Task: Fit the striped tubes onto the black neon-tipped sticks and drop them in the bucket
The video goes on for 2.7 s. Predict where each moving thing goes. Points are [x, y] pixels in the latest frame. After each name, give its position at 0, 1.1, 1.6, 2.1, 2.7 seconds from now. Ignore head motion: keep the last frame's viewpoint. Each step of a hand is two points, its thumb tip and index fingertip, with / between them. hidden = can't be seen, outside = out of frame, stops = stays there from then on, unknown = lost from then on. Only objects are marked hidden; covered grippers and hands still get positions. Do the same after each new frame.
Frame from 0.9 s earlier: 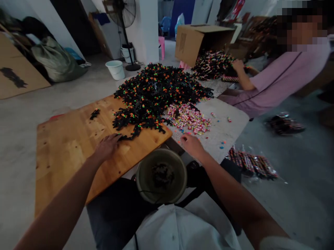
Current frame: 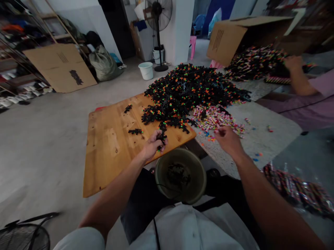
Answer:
black neon-tipped stick: [161, 139] [174, 155] hidden hidden hidden
pink striped tube: [217, 131] [184, 149] hidden hidden hidden
black neon-tipped stick: [136, 131] [136, 131] [135, 126] [136, 130] [163, 137]
left hand: [164, 144]/[164, 136] [179, 156]/[179, 162] [141, 132]/[143, 125] [140, 132]/[139, 132] [161, 126]/[160, 124]
right hand: [214, 134]/[215, 133] [182, 151]/[181, 152] [225, 137]/[226, 133] [222, 134]/[222, 133] [172, 147]/[172, 145]

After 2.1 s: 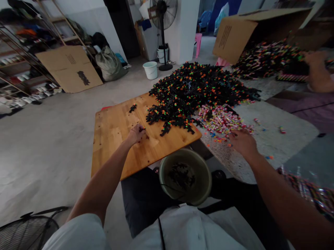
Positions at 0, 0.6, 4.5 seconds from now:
black neon-tipped stick: [141, 130] [169, 137] hidden
black neon-tipped stick: [133, 108] [133, 108] [175, 137]
left hand: [145, 132]/[144, 131] [166, 126]/[166, 123] [180, 135]/[178, 136]
right hand: [230, 135]/[229, 134] [177, 147]/[178, 145] unknown

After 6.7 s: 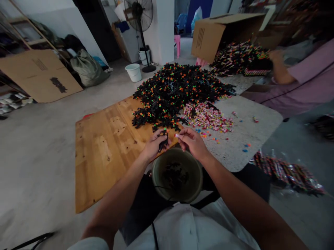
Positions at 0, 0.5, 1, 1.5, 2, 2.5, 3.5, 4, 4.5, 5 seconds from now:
black neon-tipped stick: [163, 140] [163, 134] [164, 136] [165, 138] [166, 141] [172, 143] [176, 150] [178, 152] [177, 152] [175, 155]
pink striped tube: [178, 136] [170, 150] [173, 149] [173, 149] [179, 141] [184, 141] [182, 149] [183, 153] [183, 151] [180, 154]
left hand: [168, 137]/[167, 133] [164, 128]/[160, 122] [163, 129]/[161, 125] [163, 130]/[162, 127] [164, 132]/[162, 132] unknown
right hand: [177, 136]/[180, 136] [171, 151]/[171, 150] [175, 149]/[176, 149] [175, 149]/[176, 150] [181, 142]/[183, 142] [186, 142]/[186, 141] [183, 149]/[182, 149] [184, 153]/[182, 153] [183, 149]/[182, 151] [181, 152]/[180, 155]

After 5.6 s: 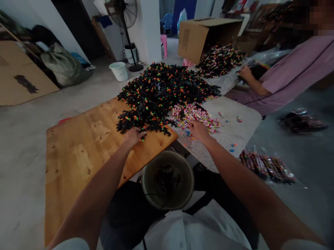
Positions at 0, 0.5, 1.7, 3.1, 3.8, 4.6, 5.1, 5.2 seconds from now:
black neon-tipped stick: [142, 133] [137, 142] [156, 155] [163, 175] hidden hidden hidden hidden
pink striped tube: [190, 124] [181, 126] [168, 154] [169, 175] hidden hidden hidden hidden
black neon-tipped stick: hidden hidden hidden hidden [155, 127] [151, 143] [148, 146] [148, 147]
left hand: [145, 133]/[141, 133] [142, 141]/[138, 136] [164, 156]/[166, 148] [171, 174]/[167, 173] [156, 129]/[155, 125] [149, 134]/[150, 138] [144, 135]/[147, 141] [144, 135]/[147, 141]
right hand: [191, 127]/[188, 127] [185, 127]/[185, 126] [168, 157]/[165, 153] [177, 162]/[174, 164] [183, 132]/[186, 132] [163, 151]/[166, 149] [161, 156]/[162, 154] [161, 156]/[162, 154]

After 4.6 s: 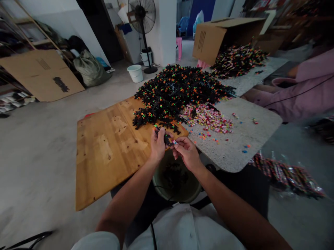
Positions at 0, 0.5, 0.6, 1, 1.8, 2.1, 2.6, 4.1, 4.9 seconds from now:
black neon-tipped stick: [164, 136] [162, 138] [162, 138] [161, 138] [173, 158] hidden hidden hidden hidden
pink striped tube: [175, 142] [172, 146] [172, 146] [171, 147] [181, 165] hidden hidden hidden hidden
black neon-tipped stick: hidden hidden hidden hidden hidden [165, 126] [161, 134] [165, 137] hidden
pink striped tube: hidden hidden hidden hidden hidden hidden [185, 129] [177, 145] hidden
left hand: [163, 127]/[163, 132] [159, 127]/[161, 134] [159, 128]/[160, 134] [156, 128]/[160, 135] [165, 128]/[168, 124] [164, 130]/[165, 126] [168, 136]/[166, 134] [180, 144]/[180, 149] [176, 132]/[179, 131]
right hand: [175, 143]/[178, 142] [173, 146]/[174, 146] [173, 146]/[174, 146] [172, 148]/[173, 149] [183, 163]/[184, 165] [194, 129]/[192, 129] [184, 131]/[184, 129] [179, 145]/[180, 148] [193, 127]/[190, 126]

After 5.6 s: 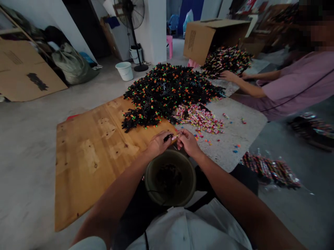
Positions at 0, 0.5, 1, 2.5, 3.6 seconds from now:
pink striped tube: [177, 135] [179, 140] [178, 143] hidden hidden
black neon-tipped stick: hidden hidden hidden [153, 124] [160, 136]
pink striped tube: hidden hidden hidden [187, 125] [166, 146]
left hand: [172, 139]/[174, 135] [177, 144]/[178, 138] [177, 146]/[175, 144] [156, 127]/[153, 126] [156, 124]/[156, 129]
right hand: [178, 135]/[178, 136] [180, 139]/[182, 138] [181, 144]/[181, 144] [187, 127]/[186, 126] [166, 147]/[164, 147]

